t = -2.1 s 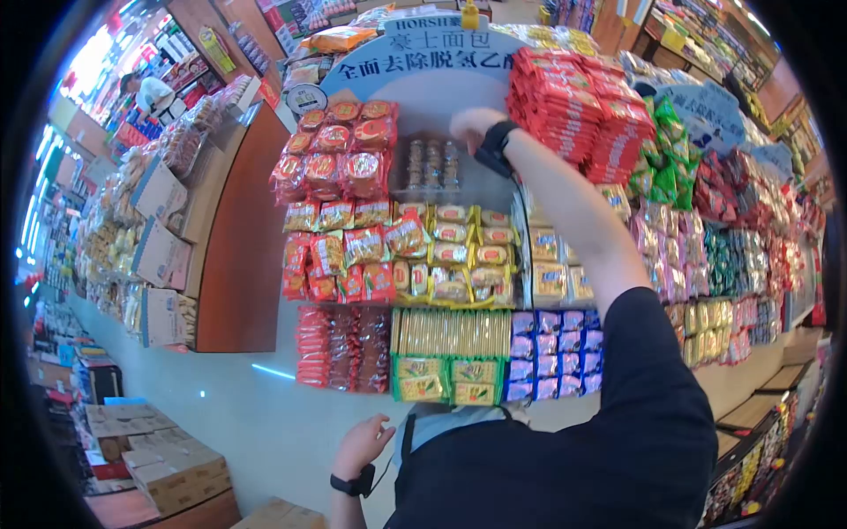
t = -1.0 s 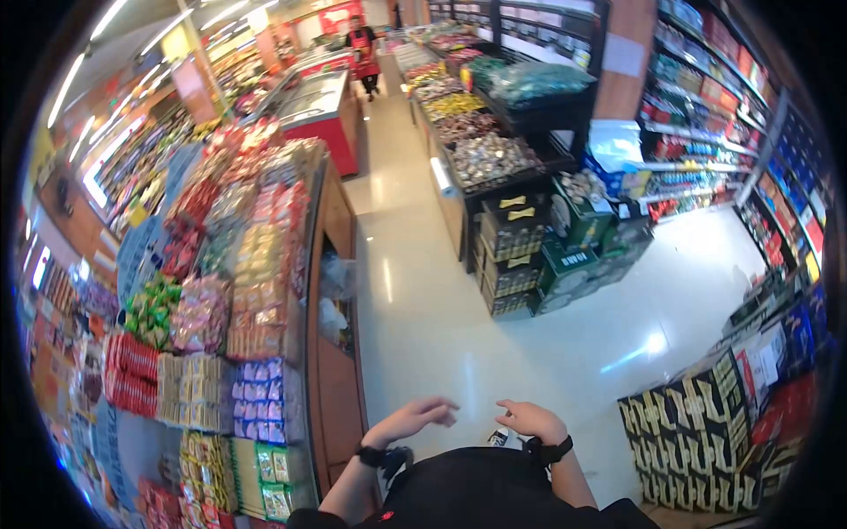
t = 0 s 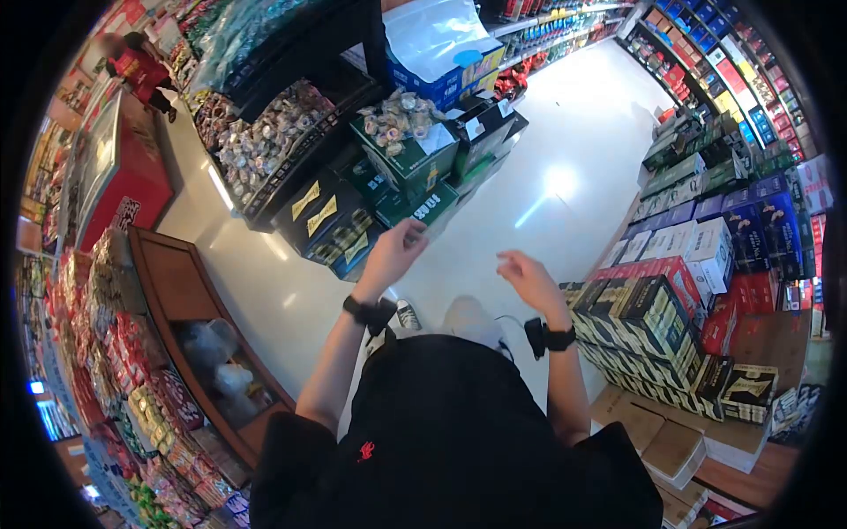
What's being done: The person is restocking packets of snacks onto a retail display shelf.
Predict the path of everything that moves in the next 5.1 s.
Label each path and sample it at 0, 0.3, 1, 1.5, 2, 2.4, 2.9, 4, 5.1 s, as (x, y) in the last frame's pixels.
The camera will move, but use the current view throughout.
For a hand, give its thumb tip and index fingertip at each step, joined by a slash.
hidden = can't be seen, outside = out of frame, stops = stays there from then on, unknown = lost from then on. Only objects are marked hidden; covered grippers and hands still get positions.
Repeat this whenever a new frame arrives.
bunch of clear-wrapped round pastries: hidden hidden (413, 152) (410, 152) (390, 152) (377, 140) (371, 161) (402, 147) (366, 155)
left hand: (423, 241)/(420, 232) (410, 179)/(396, 174) (412, 151)/(410, 154) (413, 147)/(409, 151) (389, 144)/(392, 150) (367, 138)/(378, 139) (372, 152)/(375, 159) (397, 136)/(400, 144) (351, 164)/(372, 158)
right hand: (498, 271)/(495, 260) (452, 167)/(454, 167) (432, 131)/(436, 135) (420, 138)/(416, 138) (407, 132)/(410, 121) (383, 146)/(373, 128) (401, 149)/(392, 130) (422, 118)/(418, 110) (379, 150)/(366, 141)

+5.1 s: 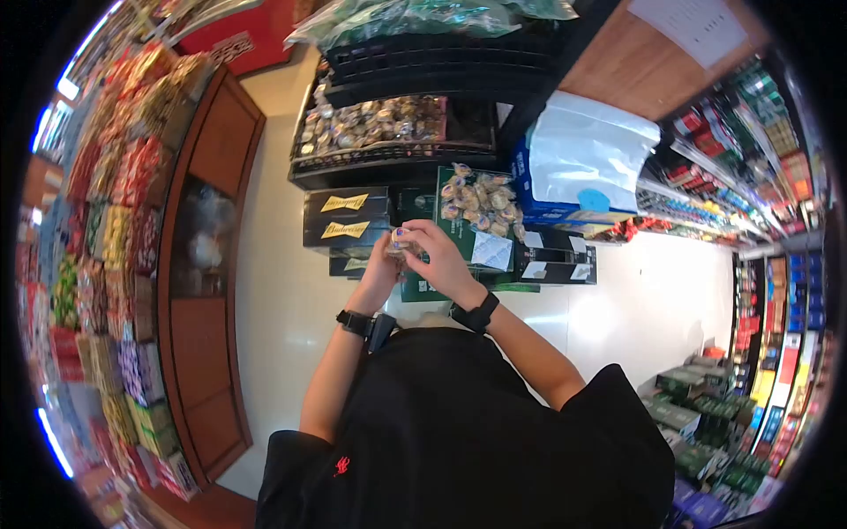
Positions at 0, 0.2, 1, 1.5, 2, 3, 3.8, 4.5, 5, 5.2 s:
bunch of clear-wrapped round pastries: (400, 243) (395, 248) (399, 267) (416, 277) (348, 345) (209, 480) (135, 485) (75, 446) (75, 407) (84, 395)
left hand: (385, 235)/(410, 242) (382, 236)/(407, 244) (385, 254)/(408, 247) (398, 269)/(419, 262) (327, 348)/(346, 327) (209, 482)/(211, 464) (136, 485)/(136, 479) (74, 449)/(72, 441) (72, 403)/(73, 400) (81, 393)/(82, 390)
right hand: (409, 257)/(404, 240) (397, 263)/(392, 246) (434, 250)/(422, 230) (498, 212)/(492, 193) (496, 216)/(494, 202) (206, 485)/(196, 483) (132, 491)/(130, 479) (78, 447)/(73, 439) (79, 416)/(74, 409) (84, 402)/(80, 396)

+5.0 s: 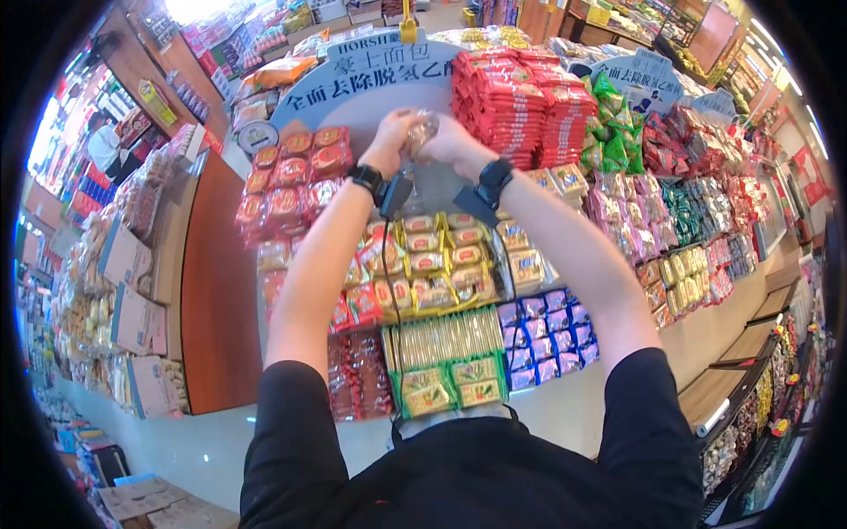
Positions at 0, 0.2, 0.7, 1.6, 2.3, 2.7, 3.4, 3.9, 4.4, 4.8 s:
bunch of clear-wrapped round pastries: (420, 134) (424, 144) (428, 151) (423, 163) stops
left hand: (423, 117)/(419, 113) (420, 129)/(420, 129) (428, 147)/(434, 149) (447, 241)/(453, 230) (404, 340)/(427, 329) (396, 343)/(419, 327) (382, 350)/(402, 328) (381, 349)/(400, 327) (379, 355)/(398, 330) (378, 360)/(396, 333)
right hand: (413, 158)/(411, 127) (422, 156)/(424, 134) (425, 168)/(425, 156) (425, 191)/(433, 175) (424, 192)/(432, 183) (424, 196)/(433, 184) (422, 187)/(436, 161) (427, 174)/(416, 152) (427, 176)/(435, 158) (426, 177)/(430, 159)

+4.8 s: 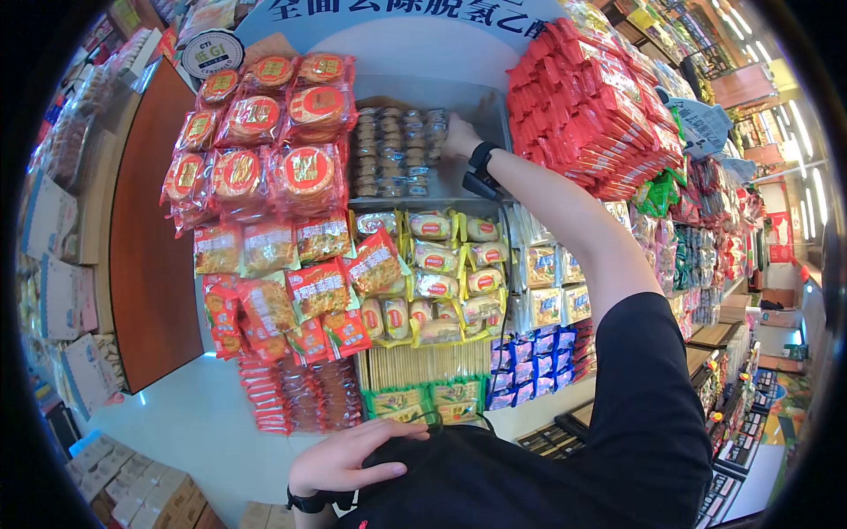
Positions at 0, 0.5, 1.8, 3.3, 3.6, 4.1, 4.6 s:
left hand: (408, 471)/(422, 426) (410, 471)/(425, 427) (406, 466)/(418, 426) (405, 472)/(417, 431) (414, 502)/(424, 461) outside outside
right hand: (439, 149)/(449, 125) (440, 147)/(439, 145) (434, 165)/(448, 143) (442, 171)/(448, 169) (460, 156)/(469, 147) (663, 398)/(629, 322) outside/(601, 517)

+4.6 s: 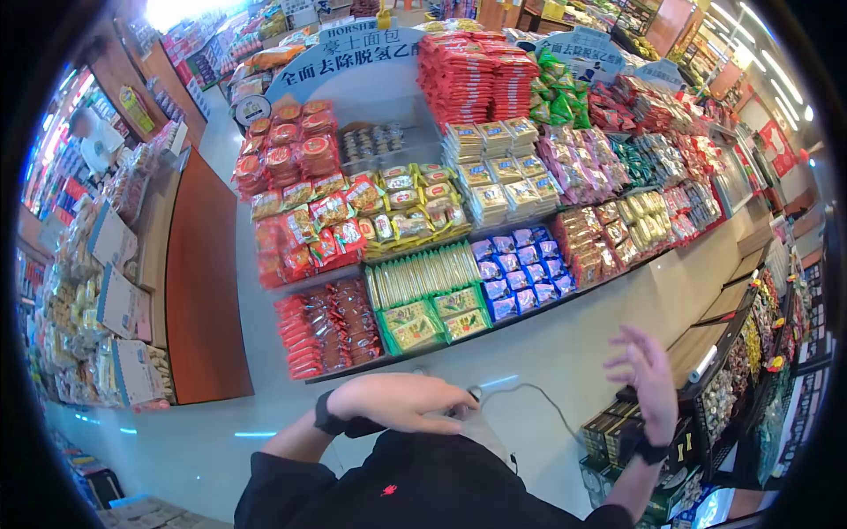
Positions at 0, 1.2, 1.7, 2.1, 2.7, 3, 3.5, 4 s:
bunch of clear-wrapped round pastries: hidden hidden hidden (695, 477) (688, 491) stops
left hand: (458, 432)/(477, 408) (671, 507)/(671, 503) (687, 492)/(691, 484) (692, 483)/(696, 476) (685, 494)/(691, 490) stops
right hand: (630, 349)/(623, 328) (660, 516)/(659, 510) (677, 510)/(679, 508) (694, 494)/(701, 494) (693, 494)/(698, 493) (690, 500)/(694, 497) (688, 496)/(695, 492) (690, 499)/(698, 492)

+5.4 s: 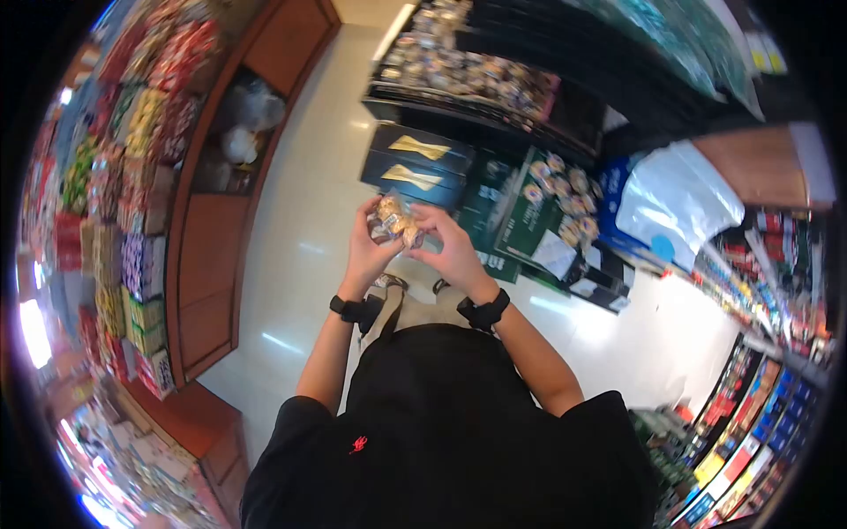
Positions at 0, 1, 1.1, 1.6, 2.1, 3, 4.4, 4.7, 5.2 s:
bunch of clear-wrapped round pastries: (396, 221) (142, 339) (128, 328) (90, 323) (81, 331) (89, 288) (103, 277) stops
left hand: (408, 236)/(382, 199) (157, 336)/(154, 336) (142, 330)/(140, 331) (99, 322)/(92, 323) (85, 335)/(86, 331) (99, 338)/(101, 329) stops
right hand: (409, 253)/(417, 219) (143, 332)/(142, 324) (130, 326)/(128, 319) (95, 323)/(84, 324) (84, 336)/(86, 327) (92, 288)/(89, 282) (106, 280)/(109, 271) (109, 274)/(110, 270) (107, 283)/(109, 274)

